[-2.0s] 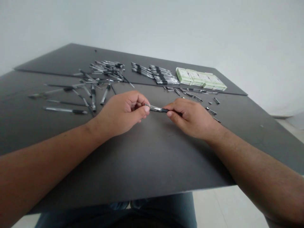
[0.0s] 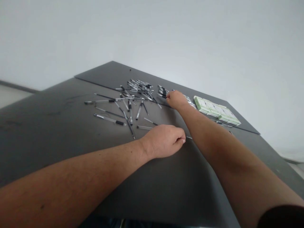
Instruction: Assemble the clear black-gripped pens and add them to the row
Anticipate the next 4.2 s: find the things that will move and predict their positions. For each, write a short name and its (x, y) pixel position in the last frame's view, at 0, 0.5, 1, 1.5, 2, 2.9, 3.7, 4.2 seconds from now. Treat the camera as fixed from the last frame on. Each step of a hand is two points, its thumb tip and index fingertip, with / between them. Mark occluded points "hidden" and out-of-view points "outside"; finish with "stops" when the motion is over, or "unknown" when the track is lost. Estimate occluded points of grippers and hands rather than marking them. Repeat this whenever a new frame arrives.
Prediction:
left hand: (182, 140)/(181, 143) (184, 140)/(182, 144) (181, 137)/(181, 141) (181, 138)/(178, 140) (179, 138)/(176, 140) (179, 139)/(176, 142) stops
right hand: (169, 99)/(167, 99) (171, 97)/(170, 97) (217, 120)/(215, 119) (236, 134)/(232, 132) (224, 124)/(220, 118) (204, 124)/(202, 123) (195, 125)/(193, 124) (208, 122)/(204, 121)

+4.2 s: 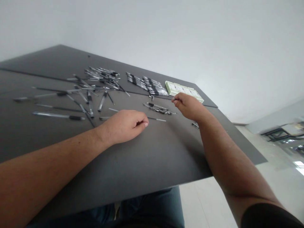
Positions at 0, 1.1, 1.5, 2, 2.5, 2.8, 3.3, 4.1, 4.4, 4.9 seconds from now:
thin black ink refill: (154, 118) (152, 111) (151, 115) (151, 117) (141, 101) stops
clear pen barrel with black grip: (161, 111) (164, 115) (163, 119) (163, 120) (160, 111) stops
left hand: (144, 123)/(145, 126) (138, 107)/(137, 102) (143, 110)/(141, 113) (141, 110)/(141, 114) (132, 93)/(130, 98) stops
right hand: (174, 102)/(172, 102) (161, 115)/(158, 116) (159, 121)/(157, 120) (160, 122)/(157, 122) (166, 115)/(158, 114) (165, 116)/(159, 116) stops

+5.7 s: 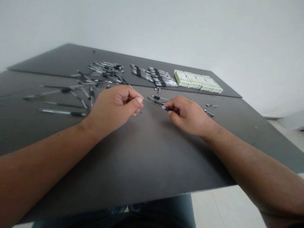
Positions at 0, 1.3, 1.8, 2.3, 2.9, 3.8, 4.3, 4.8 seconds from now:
clear pen barrel with black grip: (167, 108) (168, 106) (188, 99) (183, 101) (183, 102) (176, 107) (167, 115) (167, 113)
small silver pen tip: hidden hidden (178, 107) (175, 106) (175, 106) (166, 111) (157, 121) (153, 113)
left hand: (141, 100)/(141, 103) (148, 116)/(150, 114) (148, 118)/(149, 114) (148, 118)/(149, 115) (148, 119)/(149, 116) (149, 119)/(152, 115) (154, 121)/(155, 122) (154, 119)/(152, 123)
right hand: (170, 113)/(163, 110) (168, 109)/(166, 108) (182, 104)/(182, 105) (178, 107)/(179, 107) (179, 106)/(179, 106) (169, 112)/(169, 111) (157, 122)/(164, 121) (154, 122)/(160, 122)

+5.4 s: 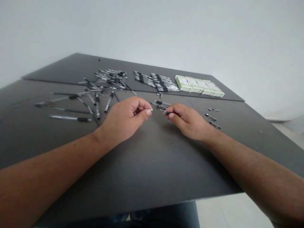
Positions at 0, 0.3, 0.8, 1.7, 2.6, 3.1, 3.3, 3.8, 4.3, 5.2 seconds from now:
clear pen barrel with black grip: (167, 113) (165, 115) (162, 119) (163, 118) (162, 118) (162, 118) (161, 118) (161, 118) (161, 120) (171, 105)
small silver pen tip: (152, 110) (153, 113) (156, 118) (155, 116) (155, 116) (154, 116) (154, 116) (154, 117) (155, 119) (165, 101)
left hand: (149, 111)/(149, 110) (150, 114)/(151, 114) (153, 118)/(153, 119) (151, 117)/(152, 118) (151, 117)/(151, 117) (151, 116)/(151, 117) (151, 117)/(151, 117) (150, 117)/(151, 117) (152, 118)/(152, 119) (150, 118)/(153, 109)
right hand: (169, 115)/(165, 117) (167, 118)/(164, 118) (165, 121)/(161, 121) (166, 122)/(164, 119) (165, 120)/(166, 122) (165, 122)/(167, 122) (165, 120)/(167, 124) (165, 122)/(167, 123) (163, 124)/(166, 127) (174, 112)/(172, 110)

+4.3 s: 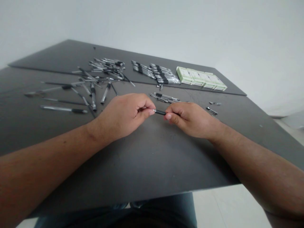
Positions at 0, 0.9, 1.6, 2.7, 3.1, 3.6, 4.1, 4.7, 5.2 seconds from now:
clear pen barrel with black grip: (161, 112) (172, 98) (177, 100) (166, 109) (169, 103) (168, 105) (168, 105) (166, 108) (166, 108)
small silver pen tip: (155, 111) (165, 92) (171, 98) (160, 104) (162, 100) (161, 103) (162, 104) hidden hidden
clear pen cap with black clip: hidden hidden (174, 104) (158, 115) (152, 104) (154, 102) (154, 103) (156, 107) (155, 107)
left hand: (151, 111)/(151, 112) (149, 110)/(152, 101) (149, 113)/(153, 106) (158, 118)/(160, 118) (148, 107)/(151, 105) (147, 105)/(150, 103) (147, 105)/(149, 103) (154, 109)/(152, 106) (152, 108)/(154, 106)
right hand: (162, 116)/(166, 120) (174, 105)/(172, 103) (175, 104)/(175, 104) (157, 119)/(166, 119) (172, 107)/(167, 106) (173, 108)/(167, 107) (173, 110)/(167, 108) (172, 113)/(165, 111) (172, 112)/(170, 111)

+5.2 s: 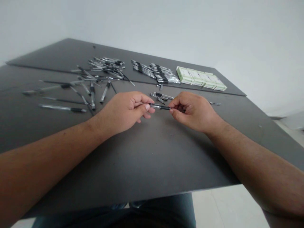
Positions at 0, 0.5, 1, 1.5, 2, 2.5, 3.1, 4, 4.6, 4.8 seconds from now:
clear pen barrel with black grip: (165, 108) (165, 107) (164, 110) (173, 95) (147, 73) (145, 72) hidden hidden hidden hidden
clear pen cap with black clip: (155, 106) (154, 106) (154, 110) (165, 91) (141, 71) hidden hidden hidden hidden hidden
clear black-gripped pen body: (161, 95) (161, 95) (161, 95) (161, 95) (161, 95) (161, 95) (161, 95) (170, 96) (175, 83) (178, 84)
left hand: (152, 107)/(154, 105) (151, 107)/(150, 110) (149, 111)/(149, 114) (152, 111)/(152, 115) (151, 115)/(153, 118) (152, 116)/(155, 118) (152, 117)/(154, 119) stops
right hand: (172, 111)/(170, 111) (171, 110)/(169, 110) (171, 112)/(169, 112) (178, 99)/(176, 99) (151, 75)/(149, 77) (147, 73)/(147, 73) (151, 67)/(152, 69) (173, 98)/(170, 96) (181, 91)/(174, 87) (182, 93)/(177, 94)

